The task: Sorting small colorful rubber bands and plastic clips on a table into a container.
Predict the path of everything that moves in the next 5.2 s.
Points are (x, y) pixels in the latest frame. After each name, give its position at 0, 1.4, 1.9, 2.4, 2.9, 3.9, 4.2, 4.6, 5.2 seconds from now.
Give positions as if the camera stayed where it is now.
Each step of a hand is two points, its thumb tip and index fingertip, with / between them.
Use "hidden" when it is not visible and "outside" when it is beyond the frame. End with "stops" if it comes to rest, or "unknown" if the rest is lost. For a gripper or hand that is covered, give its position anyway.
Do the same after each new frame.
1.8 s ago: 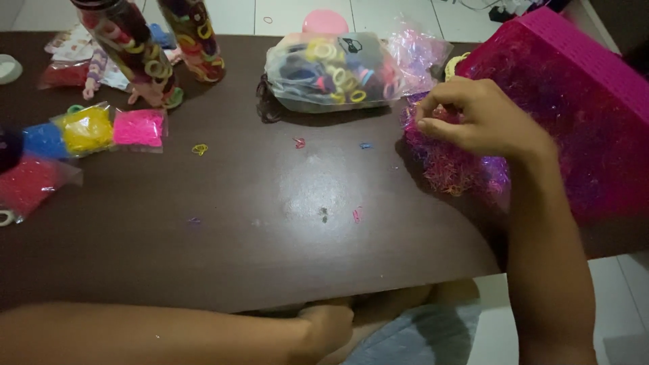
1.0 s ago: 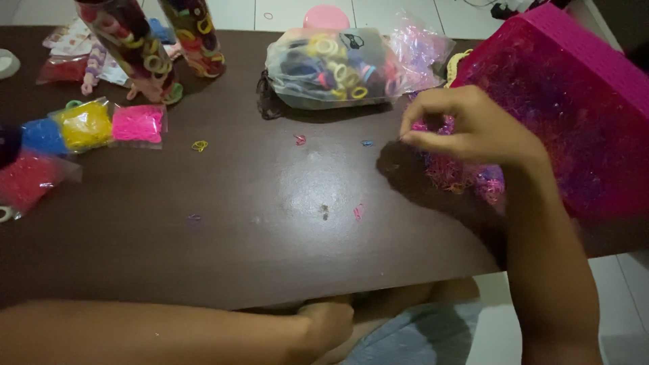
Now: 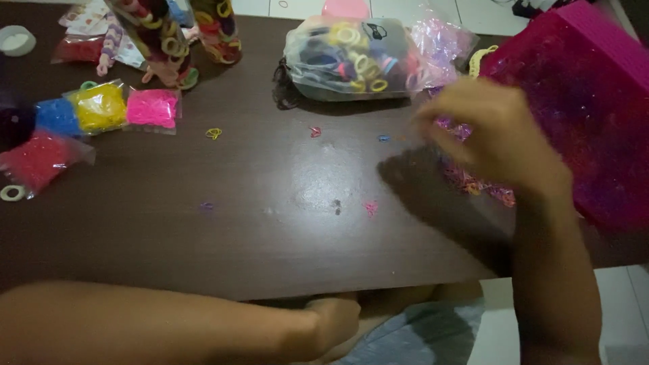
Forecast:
small yellow rubber band: hidden hidden (424, 133) (420, 130) (370, 142) (215, 137) (216, 134) hidden hidden
left hand: (343, 330)/(329, 330) (345, 322)/(333, 326) (347, 337)/(336, 334) (368, 158)/(365, 148) (364, 151)/(366, 136) (211, 130)/(208, 126) (212, 128)/(205, 125) outside/(359, 328) unknown
right hand: (422, 129)/(419, 130) (456, 168)/(446, 174) (435, 134)/(434, 133) (426, 133)/(435, 129) (372, 143)/(368, 141) (432, 100)/(435, 90) (443, 105)/(442, 101) (447, 104)/(444, 99) (436, 101)/(441, 93)

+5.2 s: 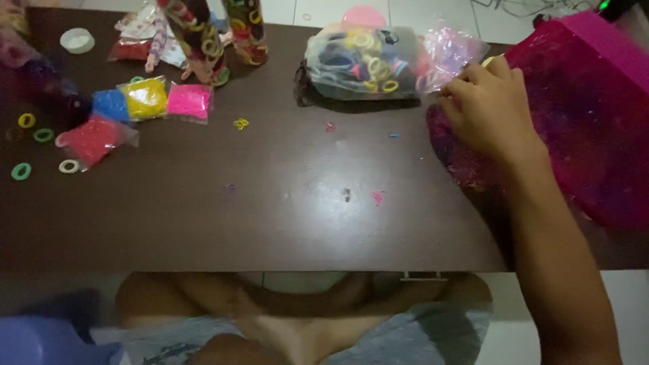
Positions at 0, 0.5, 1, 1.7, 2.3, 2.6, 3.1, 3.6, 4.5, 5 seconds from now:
right hand: (441, 101)/(447, 93) (439, 108)/(440, 102) (455, 102)/(446, 101) (454, 121)/(443, 114) (468, 117)/(462, 118) (463, 133)/(464, 117) (462, 120)/(461, 117) (471, 112)/(462, 107) (472, 121)/(465, 116) (457, 116)/(455, 116)

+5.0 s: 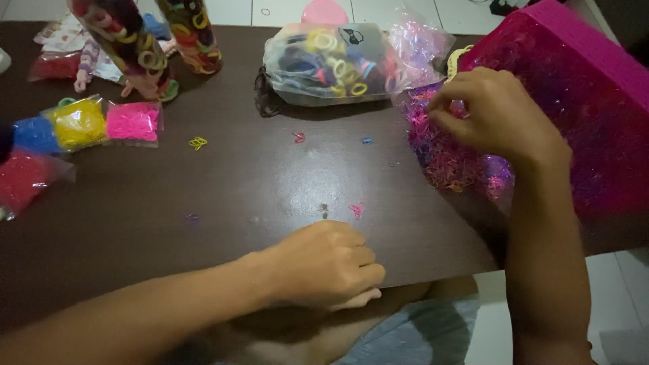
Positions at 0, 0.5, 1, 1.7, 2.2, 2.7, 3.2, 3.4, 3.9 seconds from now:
small red rubber band: hidden hidden hidden hidden hidden (392, 179) (393, 180) (365, 161) (351, 164)
left hand: (380, 291)/(351, 279) (380, 290)/(351, 278) (379, 291)/(354, 278) (381, 290)/(351, 279) (381, 292)/(354, 279) (381, 292)/(354, 279) (380, 290)/(355, 278) (372, 207)/(350, 199) (348, 163)/(338, 161)
right hand: (433, 115)/(431, 115) (448, 133)/(440, 128) (444, 116)/(443, 110) (438, 166)/(427, 176) (427, 169)/(425, 172) (421, 160)/(414, 161) (400, 180)/(396, 179) (367, 161)/(372, 164) (348, 155)/(359, 159)

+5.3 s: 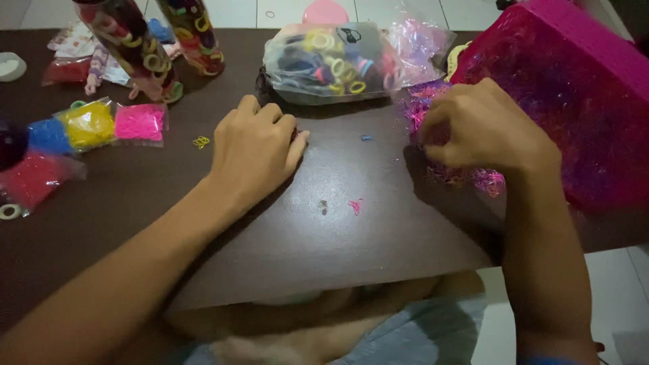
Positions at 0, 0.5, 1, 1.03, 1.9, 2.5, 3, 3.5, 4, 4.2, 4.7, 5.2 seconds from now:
small blue rubber band: hidden (418, 141) (396, 132) (391, 133) hidden hidden hidden hidden hidden hidden hidden hidden
small purple rubber band: hidden hidden hidden hidden (392, 156) (382, 134) (334, 147) (190, 214) hidden hidden hidden hidden
small blue rubber band: hidden hidden hidden hidden hidden hidden hidden hidden hidden (419, 161) (397, 169) hidden
left hand: (304, 130)/(280, 140) (306, 134)/(282, 136) (307, 135)/(285, 135) (307, 135)/(285, 135) (392, 271)/(369, 278) (368, 214)/(350, 222) (332, 143)/(319, 141) (188, 212)/(185, 216) (226, 224)/(220, 209) (331, 342)/(335, 318) (371, 338)/(357, 336) (360, 337)/(340, 342)
right hand: (431, 142)/(428, 147) (427, 143)/(429, 150) (402, 137)/(405, 131) (397, 138)/(403, 133) (405, 165)/(400, 164) (388, 136)/(390, 139) (362, 145)/(364, 139) (395, 110)/(401, 116) (428, 136)/(419, 141) (428, 160)/(424, 160) (406, 169)/(405, 172) (407, 147)/(401, 147)

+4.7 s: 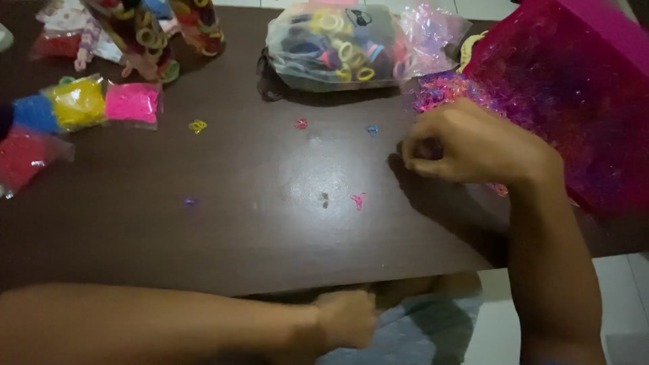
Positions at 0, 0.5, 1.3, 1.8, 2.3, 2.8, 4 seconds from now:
left hand: (367, 334)/(353, 332) (356, 332)/(336, 336) (349, 327)/(362, 322) (346, 327)/(323, 330) (346, 325)/(325, 330) (347, 324)/(327, 331) (348, 322)/(334, 332)
right hand: (416, 164)/(414, 167) (418, 141)/(411, 141) (452, 113)/(454, 105) (467, 145)/(459, 139) (462, 159)/(446, 155) (452, 154)/(445, 161) (429, 155)/(424, 155)

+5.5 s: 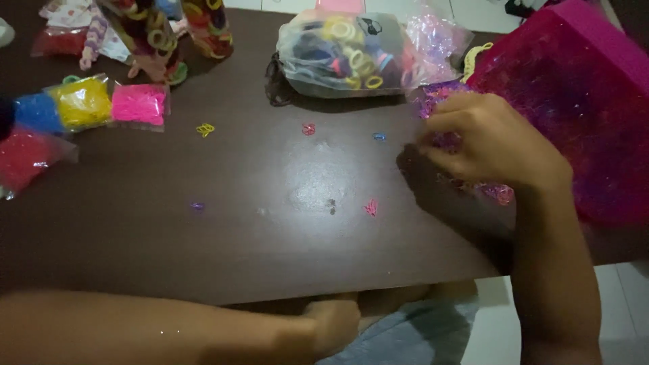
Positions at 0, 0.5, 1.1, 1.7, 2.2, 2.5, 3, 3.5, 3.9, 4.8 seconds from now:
small yellow rubber band: hidden hidden hidden hidden hidden hidden (447, 143) (425, 137) (386, 140) (206, 128)
left hand: (345, 336)/(326, 336) (342, 333)/(322, 331) (344, 333)/(322, 330) (338, 337)/(329, 331) (337, 335)/(325, 334) (346, 330)/(334, 330) (426, 213)/(409, 230) (391, 161)/(384, 136) (377, 139)/(367, 135) (200, 131)/(199, 121)
right hand: (421, 153)/(417, 146) (430, 163)/(427, 163) (462, 125)/(456, 126) (464, 134)/(456, 140) (458, 149)/(460, 156) (459, 143)/(451, 150) (463, 142)/(465, 150) (424, 141)/(425, 137) (393, 151)/(392, 133) (410, 128)/(413, 122)

